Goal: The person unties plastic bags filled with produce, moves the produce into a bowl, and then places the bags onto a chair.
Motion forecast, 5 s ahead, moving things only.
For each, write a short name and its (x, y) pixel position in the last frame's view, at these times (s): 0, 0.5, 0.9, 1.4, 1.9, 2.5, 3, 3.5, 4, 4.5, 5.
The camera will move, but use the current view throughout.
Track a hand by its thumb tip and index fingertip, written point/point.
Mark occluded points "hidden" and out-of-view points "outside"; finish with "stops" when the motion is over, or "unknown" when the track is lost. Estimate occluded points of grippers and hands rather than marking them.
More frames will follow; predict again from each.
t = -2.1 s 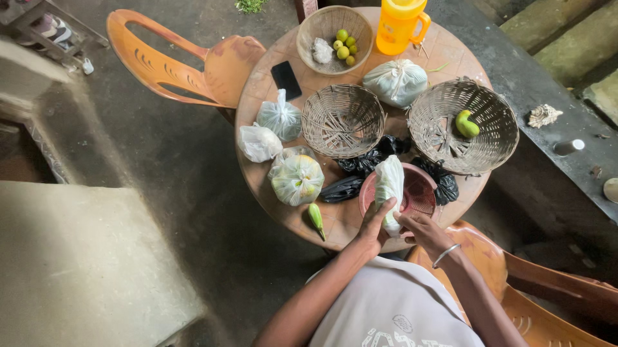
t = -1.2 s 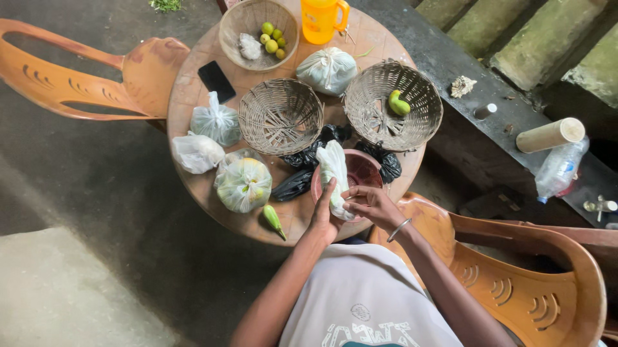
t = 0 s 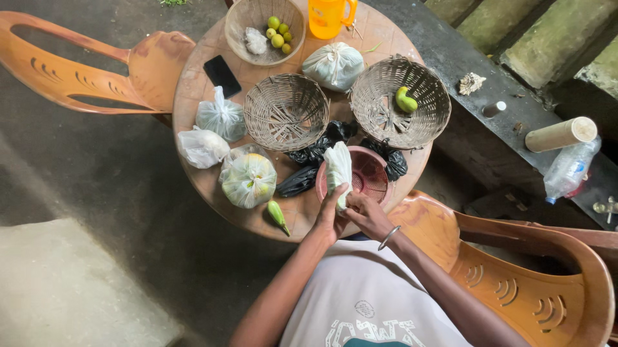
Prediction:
slim white plastic bag with green vegetable: (338, 173) (340, 177) (337, 188) (340, 186) (357, 185) (364, 194) (357, 189) (352, 184) (356, 188) (352, 186) (343, 184)
left hand: (343, 187)/(349, 185) (346, 194)/(351, 193) (342, 202)/(353, 198) (341, 204)/(356, 198) (349, 212)/(351, 204) (356, 214)/(341, 211) (362, 227)/(331, 204) (338, 216)/(325, 178) (338, 219)/(329, 185) (327, 197)/(322, 176) (307, 223)/(295, 207)
right hand: (344, 211)/(349, 213) (342, 213)/(347, 209) (344, 221)/(347, 218) (343, 214)/(367, 177) (360, 200)/(355, 192) (363, 202)/(355, 200) (359, 192)/(352, 193) (362, 185)/(350, 189) (365, 191)/(357, 197) (367, 190)/(361, 194) (395, 189)/(390, 195)

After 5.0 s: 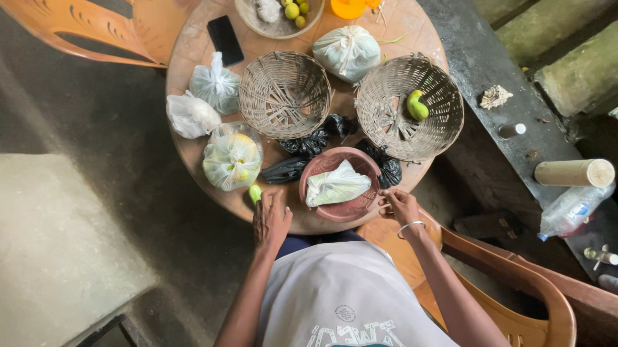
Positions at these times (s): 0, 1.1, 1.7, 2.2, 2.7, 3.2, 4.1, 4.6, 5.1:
round knotted bag of green and yellow produce: (232, 160) (232, 160) (244, 151) (243, 159) (239, 144) (245, 163) (319, 246) (340, 280) (322, 324)
left hand: (289, 208)/(280, 190) (206, 165)/(206, 158) (255, 148)/(251, 143) (262, 139)/(243, 159) (233, 106)/(229, 144) (236, 104)/(235, 156) (310, 194)/(301, 233) (313, 227)/(319, 266) (260, 298)/(303, 322)
right hand: (387, 191)/(381, 196) (310, 191)/(309, 189) (337, 241)/(334, 238) (336, 236)/(332, 235) (334, 235)/(331, 233) (315, 216)/(314, 215) (338, 209)/(313, 215) (391, 254)/(326, 244) (369, 296)/(320, 277)

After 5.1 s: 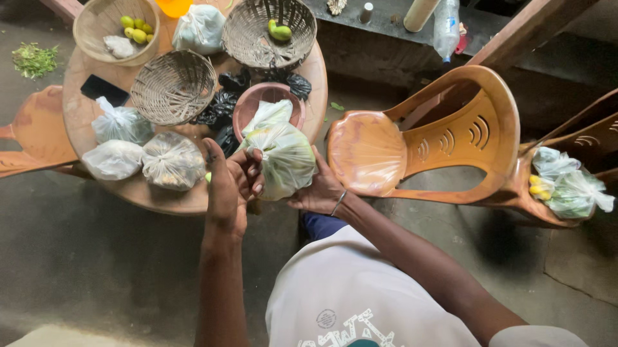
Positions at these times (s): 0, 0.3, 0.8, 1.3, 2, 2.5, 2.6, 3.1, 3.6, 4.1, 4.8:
round knotted bag of green and yellow produce: (281, 162) (307, 196) (314, 222) (376, 239) (553, 232) (583, 215) (596, 225) outside outside outside outside
left hand: (201, 143)/(259, 161) (239, 181)/(292, 198) (271, 202)/(315, 223) (351, 214)/(383, 242) (534, 204)/(546, 241) outside outside outside outside outside outside
right hand: (316, 145)/(275, 162) (342, 175)/(300, 197) (376, 187)/(334, 192) (411, 207)/(368, 213) (531, 215)/(489, 214) (603, 215)/(556, 208) (612, 220)/(562, 215) outside/(604, 257) outside/(617, 260) (610, 222)/(603, 223) (588, 184)/(584, 182)

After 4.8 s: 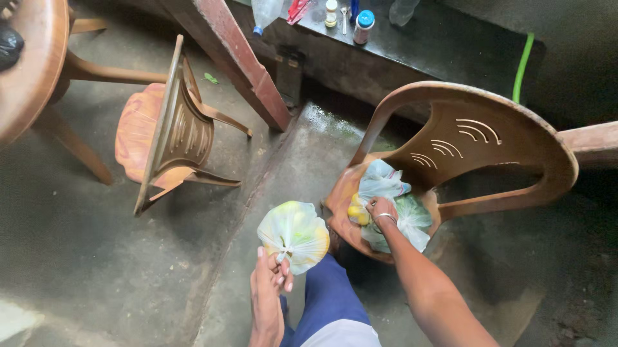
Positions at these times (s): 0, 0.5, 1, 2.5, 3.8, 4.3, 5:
round knotted bag of green and yellow produce: (294, 236) (271, 246) (206, 311) outside outside outside outside
small clear bag of yellow fruit: (358, 210) (356, 206) (334, 206) (22, 294) outside outside outside
left hand: (259, 252)/(284, 274) (227, 263)/(259, 284) (139, 316)/(189, 329) outside outside outside outside
right hand: (365, 205)/(368, 202) (360, 203)/(360, 213) (356, 223)/(346, 228) outside outside outside outside

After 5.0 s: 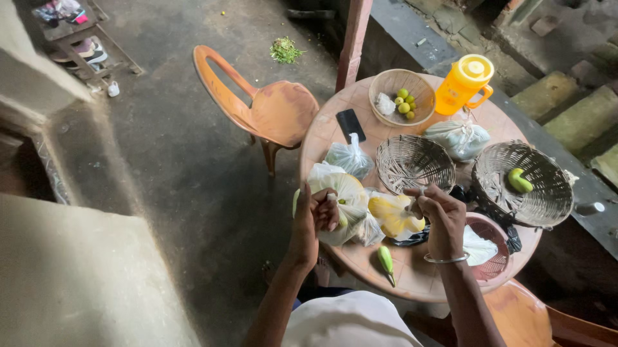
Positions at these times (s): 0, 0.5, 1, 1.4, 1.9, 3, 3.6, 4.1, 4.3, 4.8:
round knotted bag of green and yellow produce: (335, 206) (328, 174) (323, 167) (319, 167) (318, 159) (349, 190) (380, 206) (385, 211) (384, 214) (383, 218)
small clear bag of yellow fruit: (396, 216) (395, 208) (397, 216) (379, 211) (391, 213) (438, 290) (498, 272) (503, 250) (481, 247) (464, 249)
left hand: (302, 187)/(332, 208) (296, 140)/(317, 168) (285, 135)/(313, 167) (283, 134)/(311, 171) (315, 168)/(310, 167) (335, 202)/(341, 199) (358, 209)/(356, 210) (365, 215)/(360, 219) (367, 215)/(361, 220) (371, 220)/(366, 226)
right hand: (424, 199)/(413, 200) (429, 202)/(420, 203) (431, 215)/(426, 215) (401, 206)/(391, 199) (409, 206)/(404, 201) (473, 307)/(461, 295) (534, 272)/(513, 288) (540, 263)/(519, 262) (523, 258)/(504, 262) (495, 257)/(480, 261)

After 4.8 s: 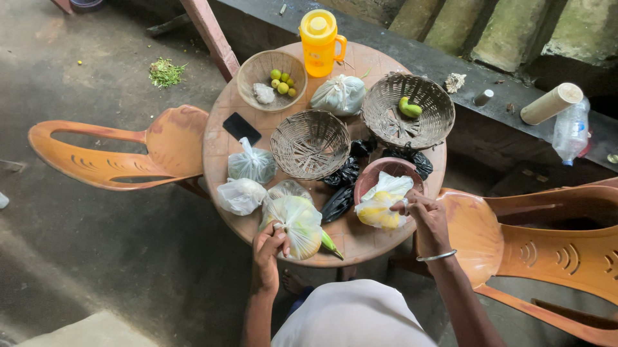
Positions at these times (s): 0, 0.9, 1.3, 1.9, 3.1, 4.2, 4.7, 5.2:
round knotted bag of green and yellow produce: (293, 226) (296, 236) (296, 235) (296, 238) (328, 215) (231, 244) (130, 238) (18, 188)
small clear bag of yellow fruit: (381, 211) (368, 218) (369, 221) (375, 218) (397, 224) (330, 224) (212, 219) (111, 162)
left hand: (280, 235)/(280, 242) (289, 241)/(289, 247) (292, 241)/(290, 247) (295, 242)/(299, 243) (329, 226)/(335, 220) (236, 251)/(239, 254) (131, 245)/(135, 241) (11, 193)/(17, 194)
right hand: (409, 205)/(399, 216) (395, 213)/(386, 224) (394, 213)/(389, 228) (399, 205)/(390, 219) (418, 212)/(408, 202) (344, 209)/(335, 208) (218, 197)/(209, 195) (112, 139)/(107, 138)

